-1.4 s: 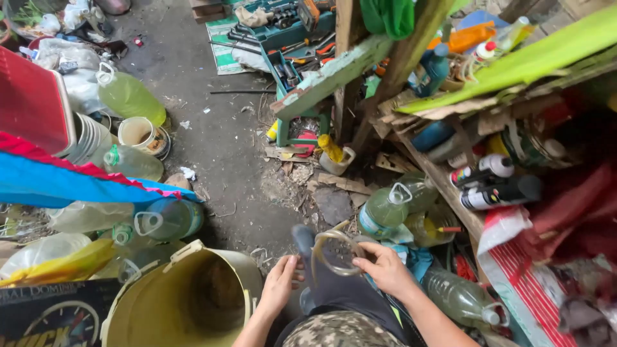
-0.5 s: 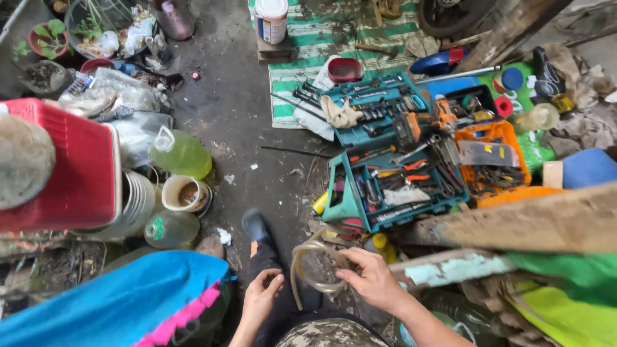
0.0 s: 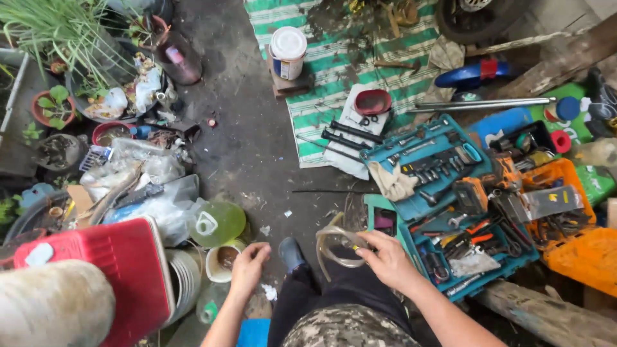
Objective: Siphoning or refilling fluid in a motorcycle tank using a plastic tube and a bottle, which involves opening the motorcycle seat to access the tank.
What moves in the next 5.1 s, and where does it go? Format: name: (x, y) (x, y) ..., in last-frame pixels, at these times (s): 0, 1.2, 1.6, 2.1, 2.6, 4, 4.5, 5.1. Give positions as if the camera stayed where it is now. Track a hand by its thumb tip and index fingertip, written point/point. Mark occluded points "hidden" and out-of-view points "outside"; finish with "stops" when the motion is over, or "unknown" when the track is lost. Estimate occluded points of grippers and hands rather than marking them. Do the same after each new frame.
clear plastic tube: (339, 248) (265, 82) (251, 72) (255, 49) (272, 12) (290, 5) outside outside
red plastic oil bottle: (176, 58) (178, 58) (178, 71) (258, 35) (288, 27) outside outside outside
large clear cut-open plastic jug: (178, 57) (175, 79) (171, 92) (257, 60) (290, 51) (186, 79) (178, 65) (186, 68)
left hand: (268, 249)/(271, 247) (210, 63)/(201, 65) (202, 69)/(195, 74) (244, 52)/(240, 40) (257, 35)/(260, 23) (212, 64)/(192, 71) (223, 31)/(221, 39) outside
right hand: (359, 249)/(355, 234) (272, 83)/(275, 84) (257, 71)/(260, 74) (259, 51)/(262, 53) outside/(280, 7) outside outside outside

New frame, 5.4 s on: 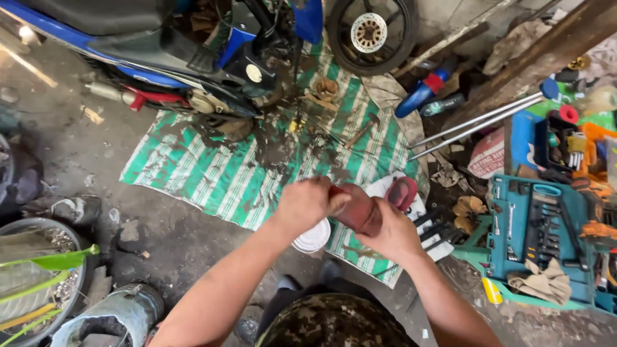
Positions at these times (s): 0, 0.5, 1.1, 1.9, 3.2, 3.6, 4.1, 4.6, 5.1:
clear plastic tube: (366, 253) (352, 222) (238, 142) (96, 41) (49, 75) (69, 88) (65, 117) (65, 65) (33, 14)
red plastic oil bottle: (355, 208) (341, 175) (187, 126) (112, 6) (88, 59) (106, 69) (123, 98) (101, 47) outside
black motorcycle seat: (101, 14) (101, 14) (101, 14) (101, 14) outside outside outside outside outside
left hand: (347, 201)/(323, 193) (327, 156)/(315, 137) (139, 104)/(153, 102) outside/(65, 15) outside outside outside outside outside
right hand: (354, 238)/(369, 200) (344, 209)/(361, 174) (206, 166)/(228, 129) (91, 22)/(123, 11) (56, 59)/(91, 73) (74, 69)/(112, 84) (100, 100)/(113, 106) (67, 48)/(106, 61) (31, 3)/(71, 10)

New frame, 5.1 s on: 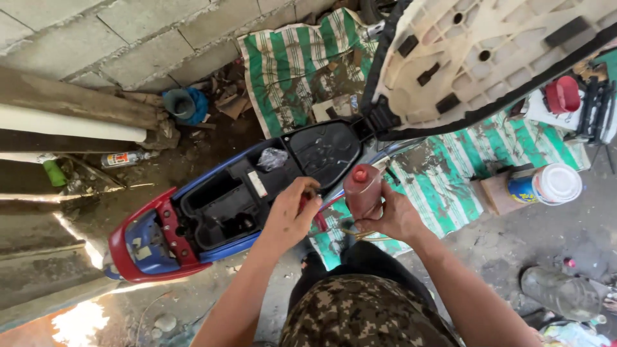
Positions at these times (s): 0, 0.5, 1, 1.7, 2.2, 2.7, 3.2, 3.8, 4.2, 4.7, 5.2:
clear plastic tube: (366, 234) (379, 241) (403, 209) (419, 222) (399, 194) (390, 194) (388, 202) (391, 199) (390, 195) (397, 185) (414, 186)
red plastic oil bottle: (363, 195) (391, 191) (439, 161) (456, 155) (452, 146) (446, 156) (437, 167) (429, 163) (430, 160) (454, 155) (523, 154)
left hand: (319, 198)/(319, 187) (301, 210)/(310, 212) (399, 210)/(383, 185) (418, 222)/(416, 222) (394, 204)/(387, 189) (376, 207)/(367, 204) (378, 212)/(376, 205) (372, 205)/(371, 194) (380, 201)/(375, 197) (380, 207)/(380, 208) (316, 229)/(314, 224)
right hand: (355, 227)/(379, 199) (390, 224)/(382, 195) (417, 174)/(427, 174) (423, 162)/(450, 157) (424, 145)/(440, 153) (420, 152)/(428, 163) (408, 176)/(422, 180) (415, 177)/(421, 175) (411, 169)/(417, 175) (438, 153)/(432, 166) (496, 149)/(504, 163)

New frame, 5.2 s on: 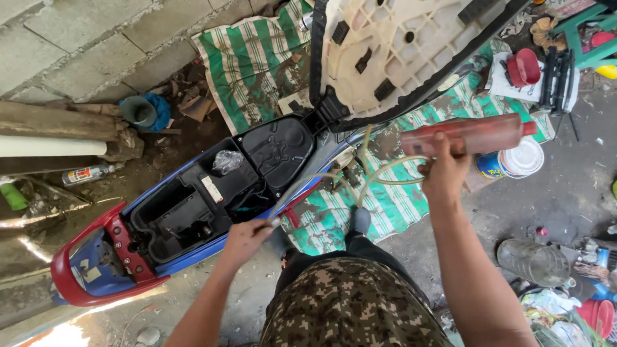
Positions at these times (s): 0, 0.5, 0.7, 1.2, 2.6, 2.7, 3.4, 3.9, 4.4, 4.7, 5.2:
clear plastic tube: (364, 177) (362, 226) (379, 216) (412, 224) (355, 228) (354, 227) (347, 226) (347, 225) (340, 231) (335, 236) (332, 230)
red plastic oil bottle: (466, 136) (502, 150) (490, 154) (468, 185) (389, 186) (384, 185) (376, 187) (374, 187) (370, 189) stops
round fuel tank cap: (294, 136) (294, 136) (294, 136) hidden (288, 131) (287, 131) (288, 130) (287, 127) (238, 178) stops
left hand: (273, 230)/(271, 226) (245, 252)/(242, 252) (278, 234)/(268, 241) (340, 171)/(323, 171) (310, 144)/(294, 127) (309, 144)/(295, 125) (300, 126)/(283, 140) (303, 126)/(285, 134) (252, 174)/(236, 171) (251, 181)/(235, 170) (250, 175)/(242, 179)
right hand: (440, 132)/(450, 146) (463, 161)/(478, 155) (455, 171)/(462, 173) (436, 203)/(465, 189) (372, 209)/(390, 205) (367, 208)/(386, 202) (362, 209)/(381, 202) (358, 210)/(377, 201) (355, 212)/(370, 200) (350, 221)/(371, 205) (350, 217)/(373, 200)

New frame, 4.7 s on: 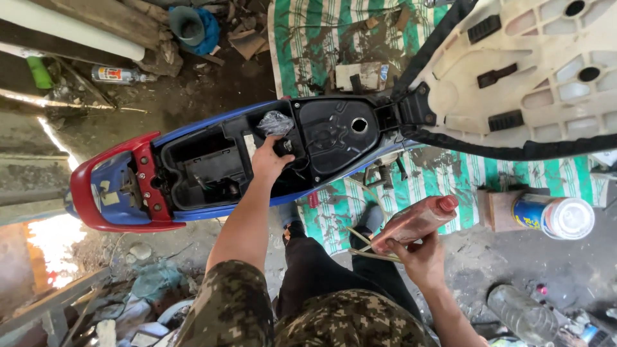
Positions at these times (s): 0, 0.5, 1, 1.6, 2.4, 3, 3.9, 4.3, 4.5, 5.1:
clear plastic tube: (366, 251) (367, 244) (402, 222) (406, 245) (360, 210) (339, 209) (333, 184) (339, 179) (339, 182) (365, 191)
red plastic oil bottle: (415, 223) (421, 223) (484, 216) (547, 266) (437, 262) (421, 244) (397, 231) (382, 232) (386, 230) (449, 248)
left hand: (293, 156)/(280, 138) (297, 153)/(286, 152) (366, 239)/(361, 205) (340, 219)/(337, 217) (349, 119)/(359, 112) (349, 133)/(358, 116) (345, 222)/(346, 234) (345, 267)/(350, 249) (351, 261)/(349, 257) (371, 254)/(362, 258)
right hand: (389, 243)/(415, 232) (393, 241)/(421, 230) (453, 214)/(462, 224) (495, 270)/(510, 267) (409, 277)/(445, 262) (397, 253)/(422, 249) (374, 235)/(395, 240) (360, 224)/(374, 240) (360, 233)/(382, 239) (442, 257)/(453, 244)

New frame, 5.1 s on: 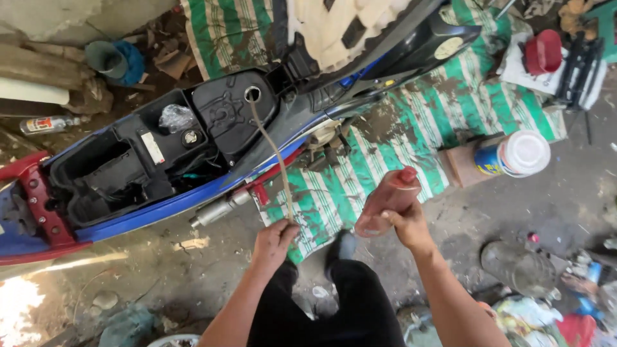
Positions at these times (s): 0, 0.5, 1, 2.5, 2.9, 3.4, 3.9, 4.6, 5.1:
clear plastic tube: (281, 162) (299, 143) (299, 156) (301, 130) (310, 135) (303, 149) (306, 141) stops
red plastic oil bottle: (388, 201) (330, 195) (320, 188) (303, 208) (306, 200) (318, 204) (310, 200) (307, 199) (303, 198)
left hand: (303, 227)/(296, 235) (299, 203)/(296, 205) (300, 169)/(300, 171) (312, 183)/(311, 174) (313, 183)/(307, 161) (317, 200)/(317, 180) (308, 182)/(310, 177) (310, 179)/(308, 179) (303, 170)/(301, 181)
right hand: (381, 213)/(391, 197) (325, 207)/(331, 186) (315, 195)/(323, 185) (299, 206)/(303, 185) (302, 199)/(302, 184) (308, 207)/(308, 200) (305, 203)/(308, 179) (304, 206)/(307, 182) (300, 206)/(302, 185)

